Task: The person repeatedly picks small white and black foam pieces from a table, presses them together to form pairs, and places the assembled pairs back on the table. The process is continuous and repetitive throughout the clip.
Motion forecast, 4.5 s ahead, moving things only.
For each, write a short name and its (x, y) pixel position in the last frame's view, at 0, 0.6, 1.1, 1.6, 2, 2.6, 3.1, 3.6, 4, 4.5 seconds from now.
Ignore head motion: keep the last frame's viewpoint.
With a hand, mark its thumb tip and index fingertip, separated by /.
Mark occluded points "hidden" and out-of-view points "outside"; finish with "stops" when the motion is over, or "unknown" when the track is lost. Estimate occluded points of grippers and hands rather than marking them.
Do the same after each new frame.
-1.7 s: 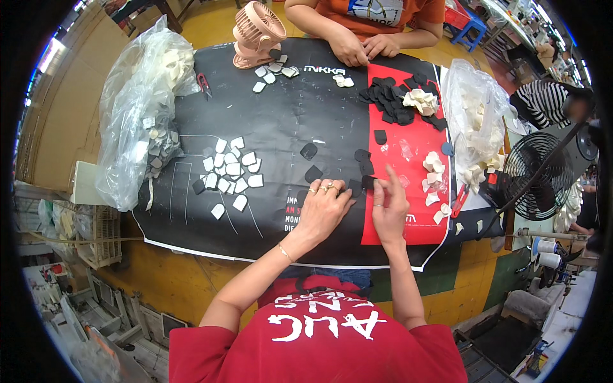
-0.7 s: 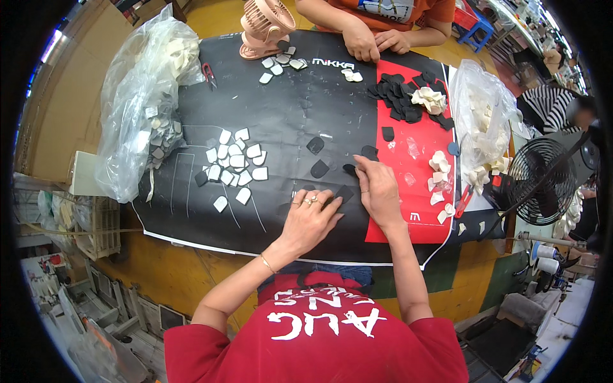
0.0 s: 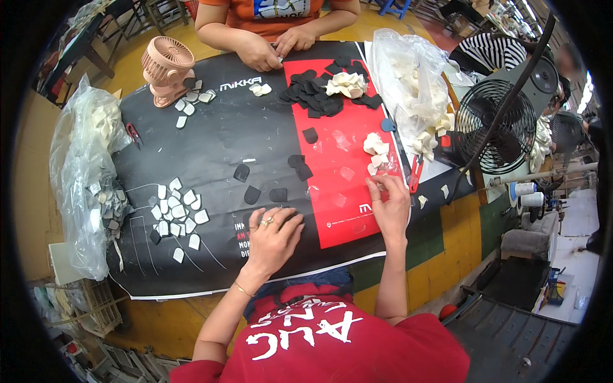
white foam piece: (374, 182) (319, 220) (291, 236) (296, 213) (289, 214) (288, 214) (289, 213) (289, 214) (290, 212) (291, 249)
left hand: (298, 228)/(300, 218) (303, 221)/(319, 219) (284, 237)/(273, 221) (279, 230)/(278, 220) (283, 230)/(279, 220) (283, 230)/(280, 220) (281, 234)/(282, 217) (280, 234)/(282, 218) (280, 232)/(281, 217) (286, 256)/(281, 250)
right hand: (366, 182)/(370, 177) (329, 225)/(330, 219) (291, 245)/(290, 224) (299, 212)/(298, 209) (291, 211)/(293, 209) (290, 211)/(293, 210) (289, 210)/(295, 210) (291, 208)/(301, 208) (300, 199)/(315, 184) (333, 205)/(336, 201)

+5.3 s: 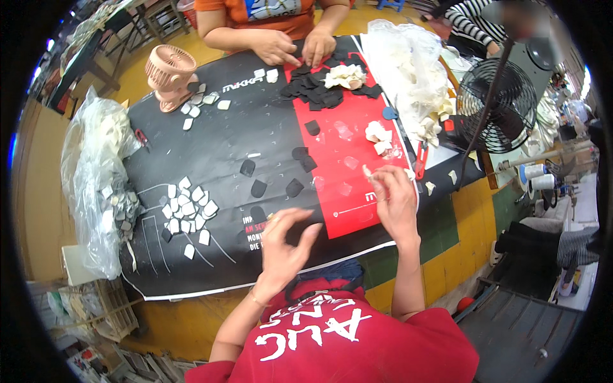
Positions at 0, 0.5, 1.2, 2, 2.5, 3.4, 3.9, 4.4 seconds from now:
white foam piece: (367, 172) (318, 195) (338, 159) stops
bunch of white foam pieces: (378, 135) (378, 135) (378, 135) (376, 133) (373, 153) (382, 149) (403, 147) (390, 153)
left hand: (312, 225)/(307, 214) (315, 198)/(316, 198) (307, 196)/(303, 177) (316, 212)/(315, 200) (364, 161)/(360, 161) (365, 153)/(365, 149) (330, 160)/(334, 155) (367, 158)/(369, 163)
right hand: (375, 182)/(377, 178) (334, 204)/(335, 196) (399, 185)/(403, 183) (381, 140)/(388, 124) (384, 159)/(386, 142) (375, 147)/(378, 132) (415, 141)/(416, 126) (386, 151)/(385, 137)

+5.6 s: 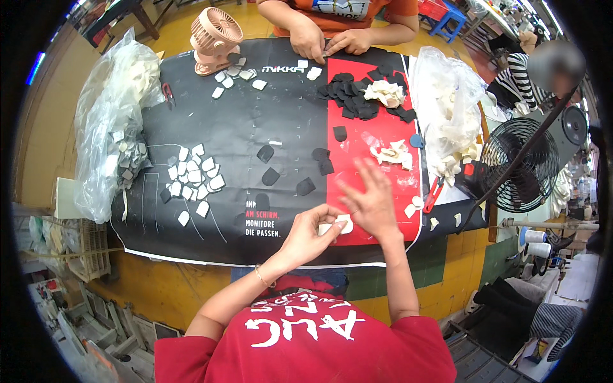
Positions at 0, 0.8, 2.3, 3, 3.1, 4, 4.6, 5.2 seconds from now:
white foam piece: (343, 224) (359, 196) (368, 193) stops
white foam piece: hidden hidden (345, 196) (363, 208) (361, 208) (356, 200) (350, 203) (342, 182)
left hand: (344, 220)/(342, 216) (342, 187)/(350, 172) (353, 197)/(356, 186) (351, 215)/(355, 210) (346, 215)/(352, 209) (342, 211)/(347, 198) (336, 208)/(339, 202) (330, 192)/(333, 183)
right hand: (346, 195)/(346, 180) (365, 201)/(374, 193) (374, 199)/(379, 196) (367, 207)/(372, 204) (367, 207)/(372, 203) (350, 213)/(354, 206) (350, 214)/(354, 211) (346, 205)/(351, 202)

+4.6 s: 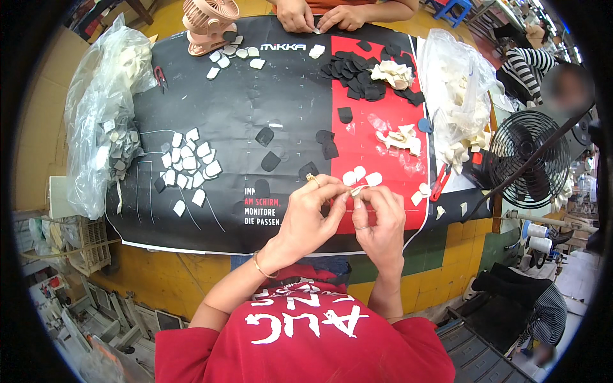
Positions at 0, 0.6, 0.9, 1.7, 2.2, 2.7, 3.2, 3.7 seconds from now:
white foam piece: (356, 191) (348, 168) (358, 180) (355, 181) hidden hidden hidden hidden
white foam piece: (350, 178) (350, 178) (350, 178) (350, 178) (350, 178) (350, 178) (348, 192) (347, 193)
left hand: (341, 196)/(345, 189) (335, 178)/(338, 169) (341, 192)/(347, 178) (340, 194)/(344, 184) (330, 169)/(331, 163) (336, 171)/(336, 166) (332, 202)/(337, 193) (337, 205)/(340, 199)
right hand: (356, 202)/(361, 198) (353, 193)/(358, 189) (352, 194)/(356, 188) (352, 195)/(355, 189) (373, 191)/(374, 187) (355, 189)/(366, 185) (349, 194)/(345, 194) (352, 193)/(351, 190)

